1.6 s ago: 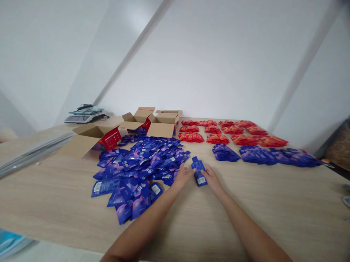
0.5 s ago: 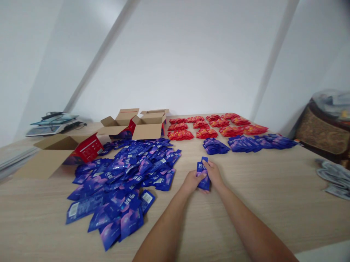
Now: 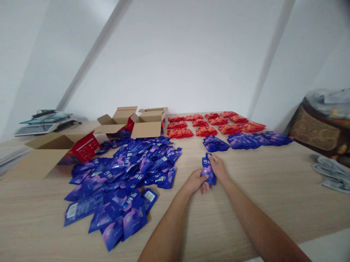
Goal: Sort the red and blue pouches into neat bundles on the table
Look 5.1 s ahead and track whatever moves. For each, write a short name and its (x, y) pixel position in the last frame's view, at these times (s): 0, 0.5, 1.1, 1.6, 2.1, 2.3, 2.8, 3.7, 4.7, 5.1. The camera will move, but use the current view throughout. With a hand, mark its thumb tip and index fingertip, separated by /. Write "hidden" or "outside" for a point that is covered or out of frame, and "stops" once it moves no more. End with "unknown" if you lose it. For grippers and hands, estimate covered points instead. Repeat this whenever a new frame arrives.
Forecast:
bundle of blue pouches: (208, 170) (215, 190) (212, 181) (218, 180) stops
blue pouch: hidden hidden hidden (181, 154) (190, 160) (193, 162) (191, 178) (205, 173) (214, 171) (214, 171)
blue pouch: hidden hidden hidden (190, 157) (197, 163) (191, 170) (191, 170) (193, 165) (205, 175) (205, 175)
blue pouch: hidden hidden hidden hidden hidden hidden (166, 186) (166, 186) (180, 178) (178, 190)
left hand: (212, 176)/(209, 178) (211, 170)/(211, 180) (190, 160)/(191, 164) (189, 166)/(190, 163) (191, 169)/(192, 169) (187, 164)/(190, 163) (184, 159)/(186, 157) (194, 172)/(192, 165) (185, 181)/(184, 170) (188, 183)/(182, 174)
right hand: (209, 155)/(209, 162) (207, 158)/(208, 164) (207, 156)/(205, 155) (196, 169)/(197, 162) (202, 166)/(200, 160) (203, 160)/(200, 154) (191, 171)/(189, 171) (205, 165)/(208, 163) (211, 160)/(214, 162) (213, 159)/(212, 154)

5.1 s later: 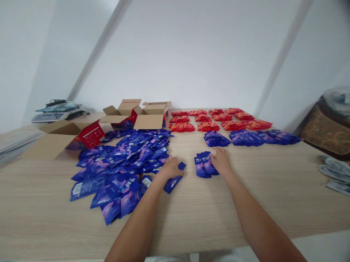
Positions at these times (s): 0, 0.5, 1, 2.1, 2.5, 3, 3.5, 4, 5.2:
blue pouch: (174, 180) (185, 181) (186, 168) (201, 164) hidden hidden hidden hidden hidden
blue pouch: hidden hidden hidden hidden (189, 155) (188, 153) (202, 148) (204, 162) (204, 162)
blue pouch: hidden hidden hidden hidden (175, 144) (175, 144) (175, 144) (177, 143) (182, 158)
left hand: (184, 174)/(180, 166) (195, 169)/(194, 166) (188, 154)/(186, 159) (167, 155)/(166, 148) (184, 159)/(189, 154) (186, 152)/(184, 150) (197, 158)/(203, 166) (182, 151)/(180, 144) (183, 162)/(180, 154)
right hand: (211, 154)/(211, 149) (190, 160)/(192, 164) (213, 147)/(209, 150) (196, 168)/(194, 162) (195, 160)/(194, 152) (201, 151)/(201, 157) (215, 144)/(215, 149) (211, 153)/(209, 152) (186, 170)/(185, 165)

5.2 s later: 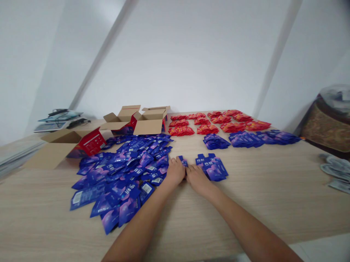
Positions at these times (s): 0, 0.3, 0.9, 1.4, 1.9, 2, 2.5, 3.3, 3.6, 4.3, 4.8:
blue pouch: (182, 162) (181, 164) (209, 165) (215, 167) hidden hidden hidden hidden hidden hidden hidden
blue pouch: hidden hidden hidden (163, 155) (194, 153) (199, 159) (197, 156) (212, 164) (212, 164) hidden hidden
blue pouch: hidden hidden hidden hidden hidden hidden hidden (163, 160) (169, 157) (207, 161) hidden
left hand: (183, 166)/(180, 158) (187, 162)/(183, 158) (188, 158)/(188, 159) (167, 163)/(167, 160) (193, 159)/(192, 155) (200, 165)/(196, 157) (197, 163)/(199, 162) (167, 165)/(165, 164) (166, 161)/(168, 161) (196, 157)/(196, 165) (204, 161)/(203, 162)
right hand: (186, 174)/(185, 169) (188, 169)/(185, 162) (211, 148)/(212, 157) (217, 150)/(216, 152) (196, 155)/(194, 156) (199, 153)/(197, 153) (213, 144)/(204, 147) (215, 154)/(214, 156) (217, 152)/(215, 153) (208, 144)/(209, 153) (207, 156)/(212, 153)

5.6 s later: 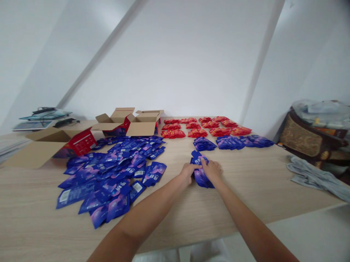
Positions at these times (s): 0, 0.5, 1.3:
bundle of blue pouches: (202, 172) (186, 170) (174, 154)
left hand: (203, 166)/(200, 165) (190, 168)/(186, 163) (186, 164)/(180, 154)
right hand: (202, 159)/(208, 163) (193, 165)/(196, 162) (184, 169)/(188, 153)

